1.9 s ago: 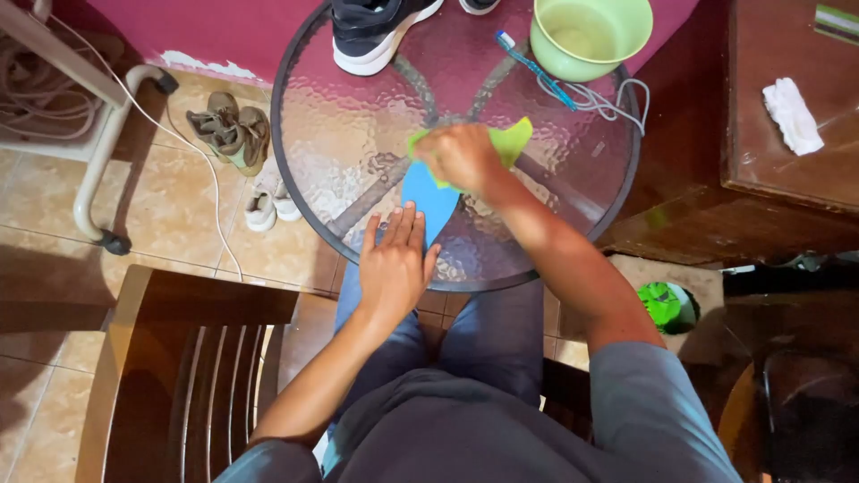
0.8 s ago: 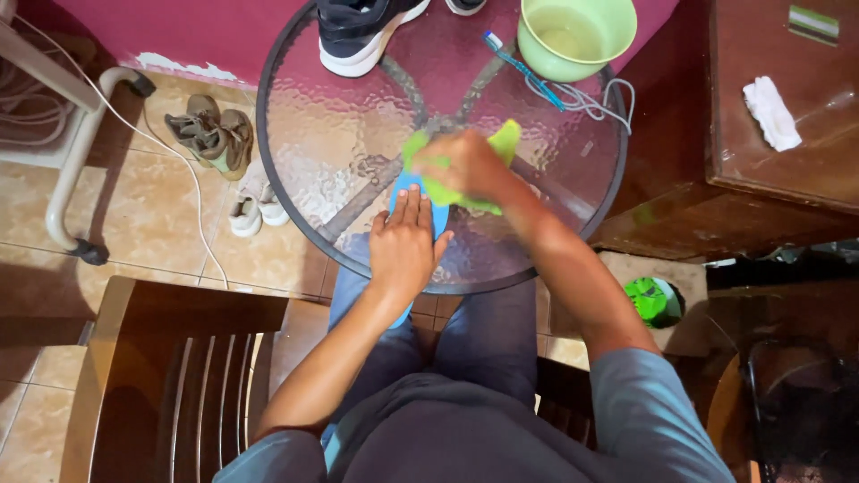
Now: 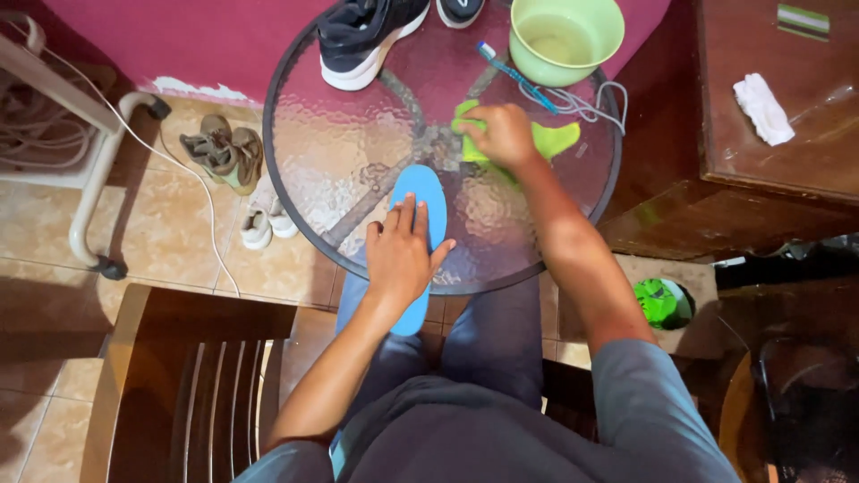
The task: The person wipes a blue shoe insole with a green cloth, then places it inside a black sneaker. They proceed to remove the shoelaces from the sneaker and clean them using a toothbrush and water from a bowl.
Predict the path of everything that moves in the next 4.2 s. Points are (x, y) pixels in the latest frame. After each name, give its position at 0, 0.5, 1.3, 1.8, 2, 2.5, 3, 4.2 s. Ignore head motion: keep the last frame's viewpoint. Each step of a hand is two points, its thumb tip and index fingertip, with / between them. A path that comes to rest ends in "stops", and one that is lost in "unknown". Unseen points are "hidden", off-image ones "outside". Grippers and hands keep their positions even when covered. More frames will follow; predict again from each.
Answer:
blue and navy shoe insole: (415, 247) (410, 194) (441, 186) (434, 189) (435, 190) (429, 193) (426, 202) (441, 184)
green cloth: (513, 140) (516, 134) (441, 175) (445, 180) (472, 164) (424, 202) (530, 156) (556, 177)
left hand: (455, 244)/(422, 206) (408, 229)/(374, 196) (451, 271)/(413, 227) (447, 270)/(411, 229) (445, 275)/(411, 234) (427, 272)/(399, 241) (422, 271)/(399, 237) (389, 235)/(389, 228)
right hand: (457, 126)/(459, 118) (486, 99)/(487, 90) (387, 176)/(388, 173) (405, 174)/(406, 170) (444, 142)/(447, 138) (375, 229)/(369, 217) (508, 125)/(518, 119) (572, 134)/(581, 125)

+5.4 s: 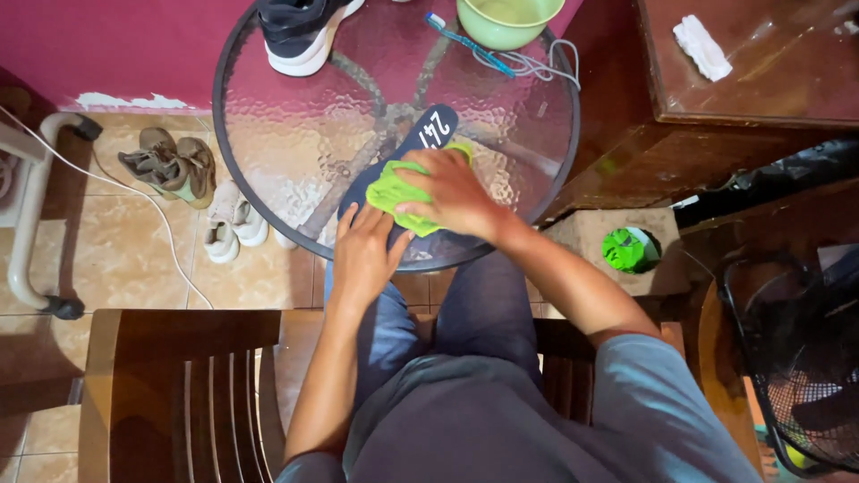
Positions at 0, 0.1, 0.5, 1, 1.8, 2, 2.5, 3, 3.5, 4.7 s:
blue and navy shoe insole: (400, 169) (398, 170) (398, 171) (396, 174) (399, 201) (406, 186) (402, 172) (396, 179) (394, 174) (401, 171)
green cloth: (411, 190) (416, 188) (453, 144) (431, 135) (504, 113) (504, 112) (502, 115) (414, 156) (429, 90) (443, 81)
left hand: (412, 234)/(399, 208) (410, 233)/(396, 207) (409, 234)/(397, 205) (408, 234)/(398, 205) (407, 221)/(408, 207) (457, 253)/(452, 229) (446, 242)/(430, 218) (425, 252)/(409, 224) (408, 246)/(408, 223) (408, 248)/(410, 224)
right hand: (400, 206)/(393, 172) (411, 188)/(398, 163) (442, 131)/(461, 113) (426, 122)/(446, 89) (508, 83)/(522, 83) (505, 86)/(517, 87) (503, 90)/(517, 94) (413, 161)/(424, 148) (424, 97)/(438, 76) (441, 97)/(434, 73)

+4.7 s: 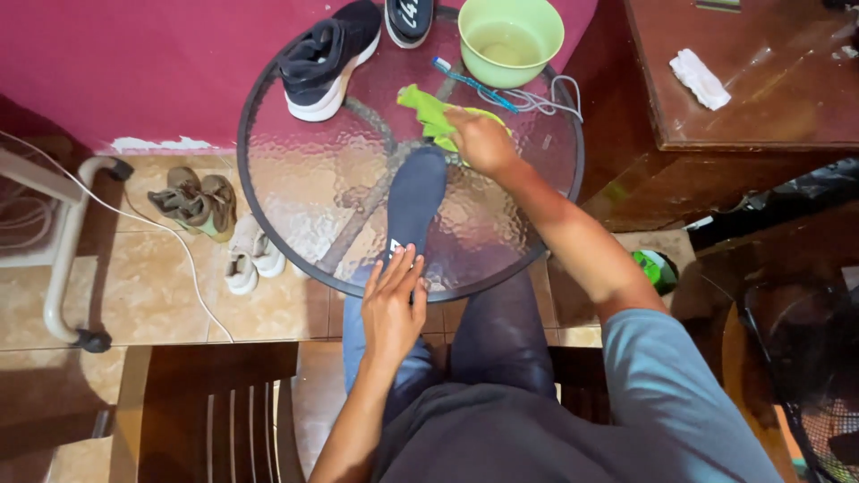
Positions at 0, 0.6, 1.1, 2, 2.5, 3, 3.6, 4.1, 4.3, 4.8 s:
blue and navy shoe insole: (412, 209) (410, 215) (411, 211) (282, 283) (235, 329) (195, 387) (228, 351) (256, 334) (257, 329) (273, 321)
green cloth: (450, 121) (437, 141) (419, 231) (479, 150) (379, 249) (286, 164) (444, 154) (405, 247) (515, 214) (430, 249)
left hand: (421, 282)/(423, 259) (423, 281)/(424, 259) (425, 284)/(421, 273) (219, 355)/(209, 353) (165, 430)/(163, 429) (141, 476)/(137, 479) (172, 420)/(169, 420) (194, 396)/(190, 398) (192, 389)/(186, 391) (204, 383)/(200, 385)
right hand: (448, 135)/(441, 113) (415, 162)/(413, 141) (402, 261)/(401, 247) (445, 173)/(455, 146) (374, 301)/(373, 274) (253, 201)/(251, 170) (416, 186)/(425, 161) (387, 283)/(399, 275) (490, 225)/(501, 236) (419, 285)/(435, 278)

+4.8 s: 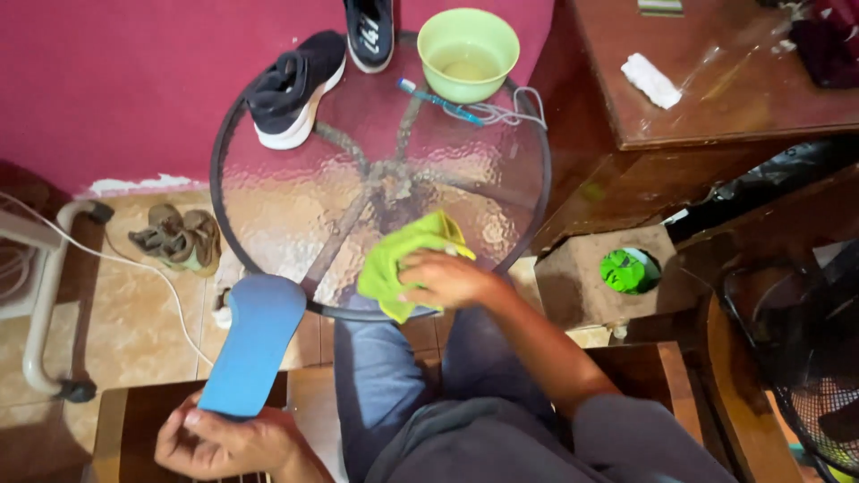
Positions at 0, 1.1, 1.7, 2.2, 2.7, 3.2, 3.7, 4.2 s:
blue and navy shoe insole: (254, 346) (389, 273) (411, 264) (416, 278) (406, 237) (389, 168) (404, 162) (405, 167)
green cloth: (411, 263) (507, 171) stops
left hand: (185, 414)/(181, 418) (353, 335)/(359, 340) (378, 284)/(358, 253) (367, 267)/(356, 246) (360, 217)/(342, 205) (352, 85)/(344, 76) (358, 102)/(353, 102) (357, 101)/(358, 105)
right hand: (401, 299)/(417, 291) (420, 303)/(388, 274) (411, 313)/(399, 288) (416, 318)/(404, 302) (396, 279)/(424, 177) (368, 169)/(368, 162) (379, 132)/(384, 140) (383, 133)/(392, 149)

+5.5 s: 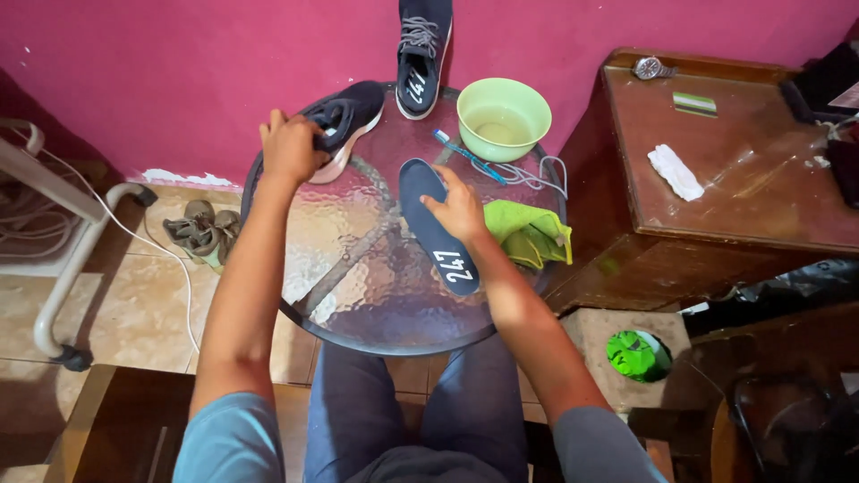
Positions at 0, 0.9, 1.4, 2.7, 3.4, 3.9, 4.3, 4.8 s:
black sneaker without laces: (338, 127) (372, 231) (374, 232) (381, 224) (379, 227) (381, 225) stops
left hand: (324, 160)/(321, 137) (375, 224)/(366, 207) (383, 241)/(365, 185) (373, 202)/(374, 191) (391, 221)/(372, 191) (374, 220)/(367, 188) (386, 213)/(366, 188) (383, 214)/(370, 199)
right hand: (425, 198)/(433, 165) (431, 198)/(438, 170) (429, 203)/(434, 171) (408, 223)/(394, 170) (398, 218)/(397, 178) (410, 217)/(399, 181) (408, 216)/(402, 180) (415, 214)/(404, 186)

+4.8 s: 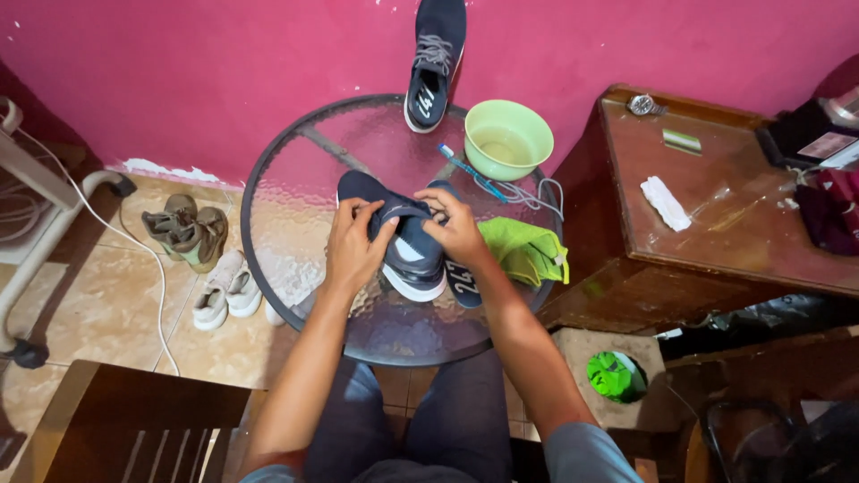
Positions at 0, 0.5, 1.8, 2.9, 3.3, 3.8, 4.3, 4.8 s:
blue and navy shoe insole: (455, 248) (450, 241) (451, 204) (428, 181) (442, 196) (487, 200) (464, 222) (417, 229)
black sneaker without laces: (393, 236) (383, 231) (386, 231) (384, 230) stops
left hand: (395, 221)/(382, 205) (385, 214)/(365, 201) (393, 215)/(367, 197) (393, 137)/(399, 139) (401, 224)/(402, 177) (411, 181)/(421, 184) (410, 200)/(393, 210) (405, 188)/(393, 205)
right hand: (423, 223)/(415, 195) (425, 236)/(442, 192) (441, 220)/(464, 155) (423, 219)/(443, 160) (447, 237)/(454, 167) (444, 240)/(453, 209) (417, 238)/(438, 219) (405, 261)/(421, 196)

